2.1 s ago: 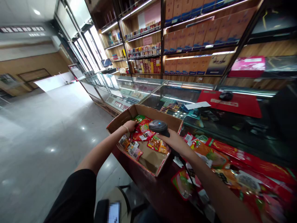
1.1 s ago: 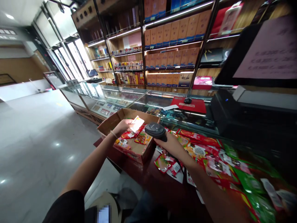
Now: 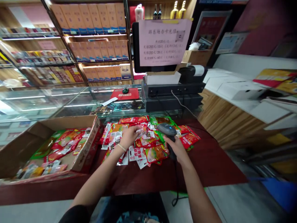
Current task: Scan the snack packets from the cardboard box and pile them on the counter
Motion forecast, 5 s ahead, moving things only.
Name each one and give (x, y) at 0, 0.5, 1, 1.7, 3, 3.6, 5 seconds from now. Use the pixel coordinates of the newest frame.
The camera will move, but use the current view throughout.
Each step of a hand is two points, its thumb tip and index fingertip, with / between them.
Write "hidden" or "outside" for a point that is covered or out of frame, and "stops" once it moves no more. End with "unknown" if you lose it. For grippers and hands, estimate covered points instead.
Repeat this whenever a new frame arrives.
black barcode scanner: (168, 133) (169, 133) (143, 126) (65, 137) (65, 133) (60, 136) (137, 134)
small pink snack packet: (142, 131) (147, 133) hidden hidden hidden hidden hidden
small pink snack packet: (58, 168) (58, 168) (58, 168) (58, 168) (42, 142) (39, 144) (123, 153)
left hand: (139, 133)/(141, 131) (146, 132)/(146, 130) (117, 126)/(119, 122) (28, 158)/(30, 156) (38, 141)/(44, 140) (32, 144)/(41, 142) (121, 154)/(121, 151)
right hand: (164, 137)/(166, 138) (164, 137)/(166, 139) (138, 132)/(143, 137) (60, 146)/(68, 145) (63, 141)/(69, 140) (56, 143)/(64, 141) (135, 141)/(139, 142)

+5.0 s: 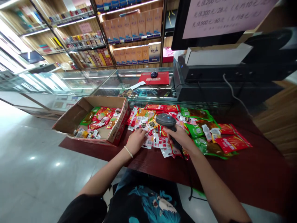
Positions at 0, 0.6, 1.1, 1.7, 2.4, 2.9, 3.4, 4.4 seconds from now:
black barcode scanner: (167, 123) (131, 109) (98, 109) (102, 111) (104, 108) (104, 115) (133, 112) (168, 117)
small yellow snack packet: hidden hidden hidden (85, 135) (82, 115) (82, 117) (103, 116) (148, 118)
left hand: (146, 137)/(147, 135) (102, 124)/(104, 122) (70, 123)/(73, 121) (81, 138)/(85, 132) (81, 115)/(81, 118) (81, 118)/(83, 119) (103, 119)/(103, 118) (146, 118)/(147, 114)
right hand: (164, 129)/(167, 131) (128, 116)/(134, 117) (97, 116)/(101, 115) (101, 116)/(105, 116) (101, 114)/(106, 112) (104, 122)/(107, 121) (131, 119)/(136, 119) (165, 122)/(168, 123)

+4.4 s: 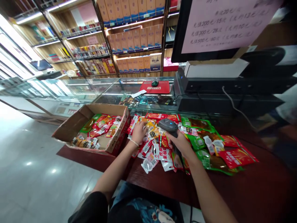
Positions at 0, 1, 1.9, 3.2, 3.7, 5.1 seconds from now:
black barcode scanner: (168, 128) (110, 115) (110, 111) (172, 128) (245, 160) (136, 114)
red and orange snack pouch: (103, 121) (103, 121) (104, 120) (135, 124) (194, 161) (201, 154)
left hand: (147, 128)/(148, 124) (83, 125)/(84, 123) (104, 125)/(103, 125) (133, 128)/(135, 125) (194, 156)/(199, 156) (111, 123)/(113, 118)
right hand: (166, 133)/(169, 134) (107, 121)/(112, 121) (107, 115)/(112, 116) (168, 133)/(170, 135) (237, 163)/(237, 169) (132, 121)/(137, 124)

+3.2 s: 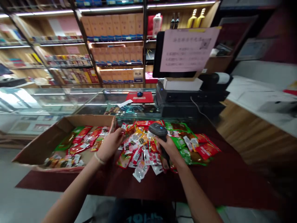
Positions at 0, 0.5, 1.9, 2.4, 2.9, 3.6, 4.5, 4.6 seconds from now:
black barcode scanner: (159, 132) (211, 150) (127, 122) (86, 125) (90, 128) (93, 125) (93, 125) (100, 121)
red and orange snack pouch: (125, 132) (179, 160) (183, 153) stops
green snack pouch: (69, 139) (69, 139) (69, 139) (69, 139) (76, 132) (71, 124) (63, 124) (68, 124)
left hand: (124, 136)/(125, 133) (179, 155)/(182, 155) (99, 134)/(102, 129) (73, 144)/(72, 134) (75, 144)/(77, 133) (67, 131)/(70, 126) (71, 131)/(66, 127) (73, 131)/(69, 127)
right hand: (156, 137)/(158, 139) (207, 153)/(208, 159) (123, 129)/(128, 132) (83, 131)/(90, 131) (87, 134)/(94, 133) (90, 132)/(96, 131) (90, 133)/(97, 131) (97, 128)/(102, 128)

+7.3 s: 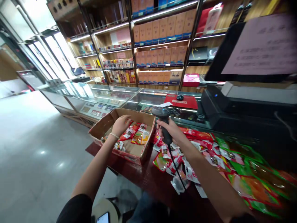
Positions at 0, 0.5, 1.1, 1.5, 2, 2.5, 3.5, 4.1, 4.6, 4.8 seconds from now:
black barcode scanner: (162, 116) (139, 114) (138, 116) (143, 112) (154, 118) (164, 123) outside outside (249, 151) (206, 134)
long red snack packet: (129, 129) (125, 125) (128, 125) (126, 120) (133, 118) (138, 122) (234, 165) (241, 170) (238, 171) (237, 171)
left hand: (131, 120)/(131, 117) (125, 125)/(126, 121) (128, 128)/(126, 126) (125, 120)/(124, 122) (131, 118)/(132, 118) (136, 121)/(138, 120) (235, 168)/(235, 167) (238, 180)/(244, 173) (192, 139)/(196, 133) (162, 129)/(164, 123)
right hand: (157, 121)/(159, 122) (135, 117)/(138, 118) (135, 119)/(139, 121) (139, 116)/(142, 120) (152, 124)/(155, 123) (161, 130)/(164, 129) outside outside (237, 155)/(241, 166) (199, 140)/(201, 147)

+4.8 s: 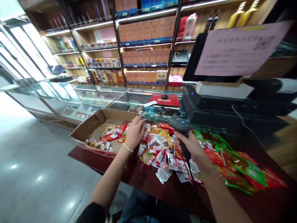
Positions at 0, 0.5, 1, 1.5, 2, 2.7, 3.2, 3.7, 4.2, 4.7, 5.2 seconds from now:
black barcode scanner: (181, 126) (148, 122) (148, 118) (151, 119) (160, 127) (183, 134) (183, 134) (156, 127) (126, 122) (124, 119) (125, 118)
small yellow snack packet: hidden (131, 133) (134, 130) (130, 116) (135, 113) (155, 128) (160, 131) hidden hidden hidden hidden
small yellow snack packet: (109, 129) (109, 129) (109, 129) (109, 129) (109, 129) (109, 129) (109, 129) (109, 129) (109, 129) (110, 127) (108, 117)
left hand: (145, 126)/(147, 120) (124, 131)/(127, 124) (133, 138)/(137, 130) (129, 117)/(128, 116) (134, 115)/(132, 116) (151, 123)/(151, 124) (152, 124)/(156, 123) (123, 122)/(124, 119) (105, 127)/(106, 124) (109, 132)/(112, 126) (108, 119)/(108, 119)
right hand: (175, 132)/(178, 138) (144, 127)/(149, 133) (145, 123)/(149, 129) (147, 124)/(151, 128) (156, 134)/(158, 133) (178, 139)/(181, 144) (179, 139)/(181, 143) (152, 133)/(156, 140) (123, 128)/(128, 131) (122, 125)/(127, 126) (123, 123)/(128, 127)

